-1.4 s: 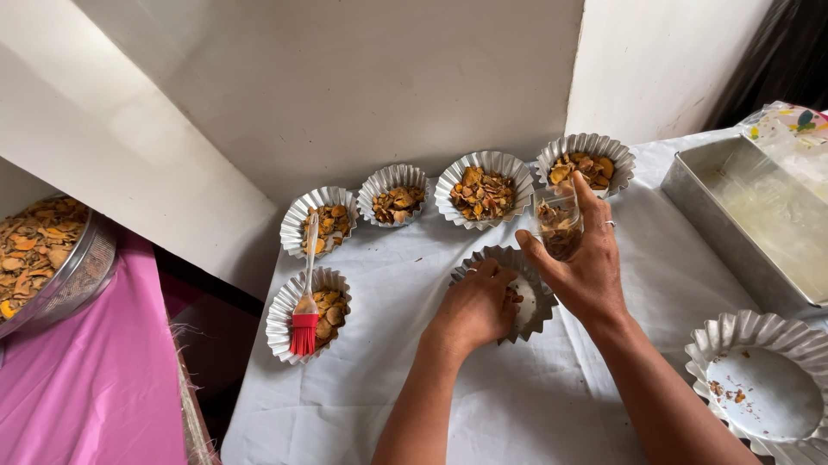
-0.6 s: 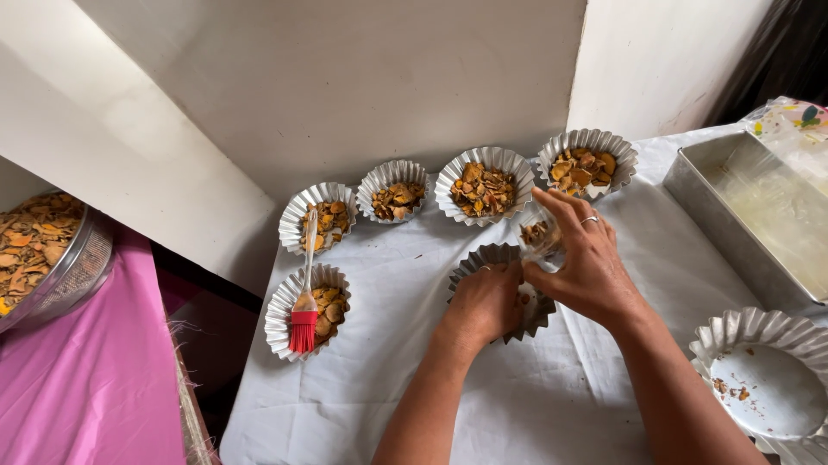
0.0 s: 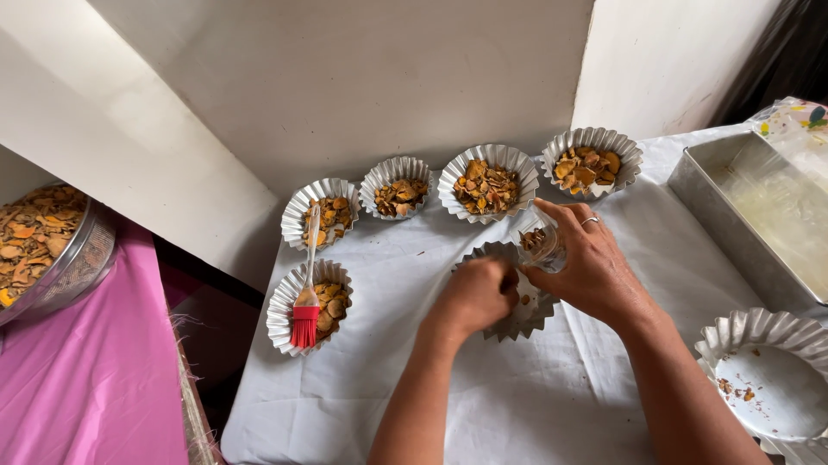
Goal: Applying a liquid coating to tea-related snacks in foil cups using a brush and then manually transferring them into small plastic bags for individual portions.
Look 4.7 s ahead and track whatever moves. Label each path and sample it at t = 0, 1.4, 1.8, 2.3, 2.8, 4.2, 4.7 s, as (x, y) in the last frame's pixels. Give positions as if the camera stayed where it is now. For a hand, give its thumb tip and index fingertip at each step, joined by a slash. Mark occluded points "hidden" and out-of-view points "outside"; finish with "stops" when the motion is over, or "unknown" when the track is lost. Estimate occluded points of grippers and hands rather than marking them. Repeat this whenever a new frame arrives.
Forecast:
left hand: (512, 289)/(509, 287) (490, 315)/(501, 301) (508, 297)/(508, 296) (490, 232)/(495, 231) (516, 277)/(509, 270) (503, 297)/(503, 292) (492, 288)/(496, 290)

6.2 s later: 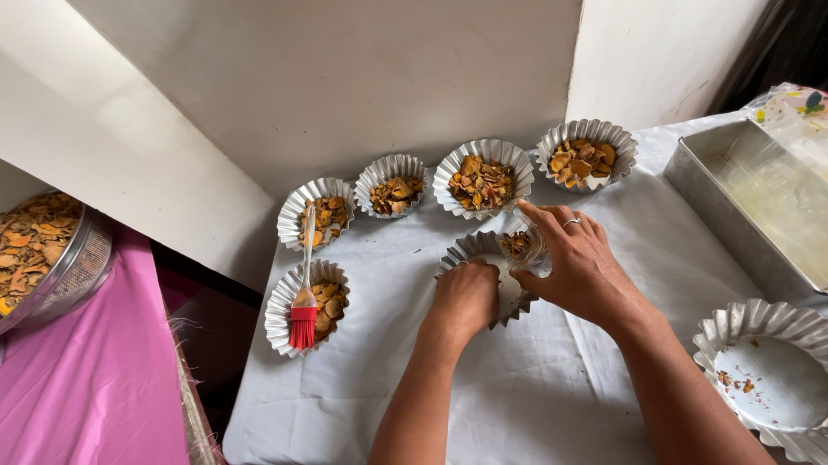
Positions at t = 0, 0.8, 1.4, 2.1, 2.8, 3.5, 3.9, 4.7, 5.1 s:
small clear zip bag of dried slices: (521, 245) (524, 242) (517, 262) (533, 279) (534, 273) (531, 266) (535, 275) (525, 275) (522, 270)
left hand: (488, 293)/(487, 295) (526, 255)/(503, 243) (499, 254)/(498, 233) (521, 278)/(511, 267) (511, 266)/(510, 257) (512, 251)/(502, 249) (515, 257)/(498, 233) (507, 258)/(500, 260) (510, 250)/(500, 260)
right hand: (520, 280)/(522, 205) (512, 277)/(520, 207) (512, 264)/(518, 206) (521, 233)/(507, 241) (531, 222)/(517, 230) (535, 222)/(518, 231) (528, 237)/(520, 239) (512, 249)/(518, 258) (512, 246)/(518, 256)

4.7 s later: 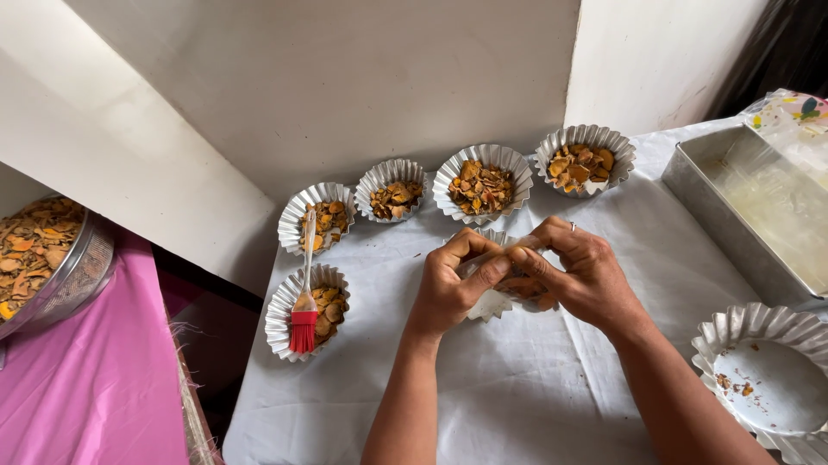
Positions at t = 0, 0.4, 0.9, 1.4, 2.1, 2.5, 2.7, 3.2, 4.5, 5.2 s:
small clear zip bag of dried slices: (525, 278) (522, 273) (523, 275) (517, 273) (522, 274) (526, 280) (526, 278) (514, 285) (769, 361) (769, 361)
fluted metal tin: (489, 278) (489, 278) (489, 278) (489, 278) (489, 278) (489, 278) (489, 278) (489, 278) (479, 272) (604, 253)
left hand: (508, 261)/(501, 263) (510, 253)/(501, 263) (499, 249)/(498, 258) (492, 248)/(491, 257) (498, 253)/(497, 261) (501, 251)/(501, 258) (501, 250)/(492, 263) (476, 240)/(474, 257) (444, 249)/(433, 240) (459, 247)/(462, 229)
right hand: (513, 252)/(518, 260) (513, 249)/(519, 259) (513, 250)/(515, 259) (523, 238)/(505, 257) (521, 240)/(523, 255) (511, 249)/(517, 255) (515, 250)/(520, 257) (531, 242)/(507, 250) (659, 412)/(636, 364) (613, 425)/(595, 373)

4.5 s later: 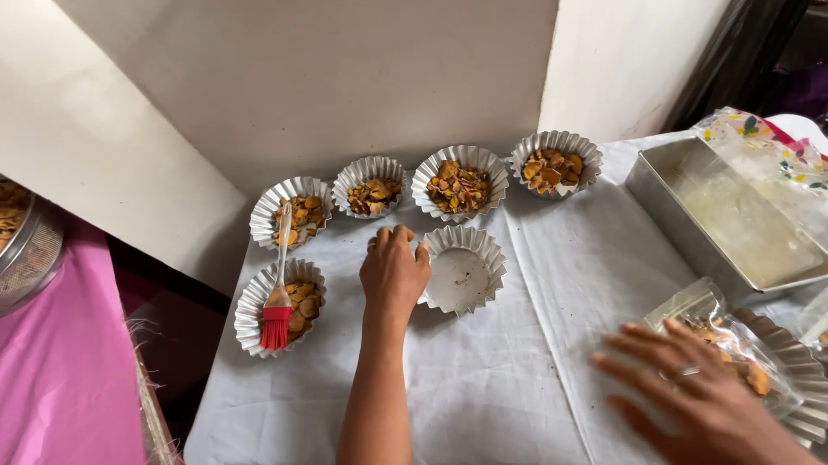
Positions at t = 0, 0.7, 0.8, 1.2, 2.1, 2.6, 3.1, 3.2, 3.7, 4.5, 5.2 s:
fluted metal tin: (457, 270) (576, 252) stops
fluted metal tin of dried slices: (281, 307) (281, 307) (281, 307) (275, 306) (454, 271) (466, 267) (473, 275) stops
red silicone brush with clear handle: (279, 288) (279, 288) (279, 288) (279, 288) (453, 249) (466, 236) (458, 253) (457, 251) (395, 214) (389, 235) (393, 226)
left hand: (422, 248)/(411, 239) (437, 245)/(441, 228) (375, 247)/(372, 240) (327, 281)/(317, 264) (511, 276)/(525, 251) (503, 260)/(512, 238) (468, 250)/(443, 254) (463, 251)/(448, 257) (415, 213)/(411, 220) (422, 233)/(378, 222) (424, 224)/(403, 223)
right hand: (623, 402)/(604, 357) (581, 416)/(565, 367) (558, 408)/(545, 366) (552, 412)/(546, 388) (727, 329)/(712, 292) (737, 244)/(748, 216) (618, 277)/(616, 246) (550, 286)/(544, 261) (482, 303)/(476, 277) (491, 250)/(485, 240) (509, 256)/(506, 245)

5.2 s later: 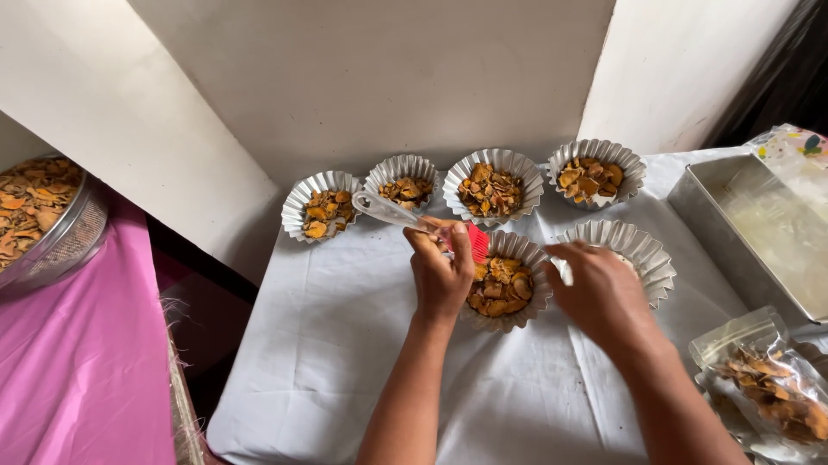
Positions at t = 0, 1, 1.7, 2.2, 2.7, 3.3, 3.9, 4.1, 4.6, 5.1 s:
red silicone brush with clear handle: (433, 229) (429, 234) (426, 227) (446, 233) (451, 239) (450, 233) (455, 234) (458, 234) (452, 234) (450, 240)
left hand: (458, 228)/(437, 226) (456, 233)/(437, 226) (458, 224)/(426, 209) (469, 232)/(442, 217) (485, 237)/(461, 230) (481, 233)/(457, 226) (487, 238)/(469, 236) (485, 238)/(468, 235) (478, 232)/(461, 229) (481, 236)/(462, 237)
right hand: (542, 267)/(539, 255) (585, 250)/(585, 244) (503, 281)/(504, 274) (515, 260)/(512, 255) (547, 246)/(550, 243) (523, 289)/(527, 292) (526, 241)/(525, 242) (588, 252)/(599, 282) (495, 306)/(500, 298) (514, 253)/(510, 251)

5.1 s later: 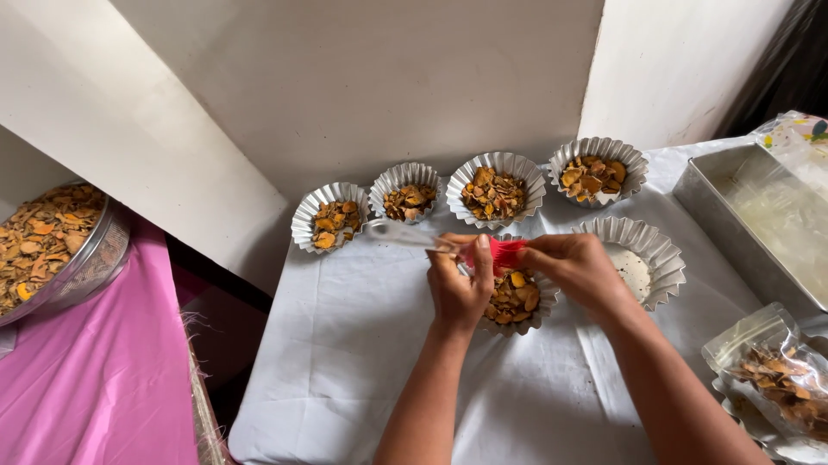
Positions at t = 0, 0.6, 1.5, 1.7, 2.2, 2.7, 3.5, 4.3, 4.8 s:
red silicone brush with clear handle: (452, 245) (444, 240) (448, 244) (455, 240) (452, 238) (449, 243) (446, 236) (474, 243) (446, 238)
left hand: (483, 240)/(464, 242) (473, 236)/(453, 235) (487, 239)/(465, 239) (481, 236)/(464, 236) (477, 236)/(459, 236) (489, 241)/(466, 237) (472, 234)/(454, 233) (495, 242)/(485, 241) (473, 233)/(459, 234)
right hand: (516, 255)/(513, 253) (530, 311)/(533, 299) (531, 264)/(517, 243) (552, 251)/(540, 218) (526, 300)/(522, 292) (525, 266)/(525, 251) (500, 312)/(505, 300) (553, 243)/(554, 250) (485, 305)/(489, 293)

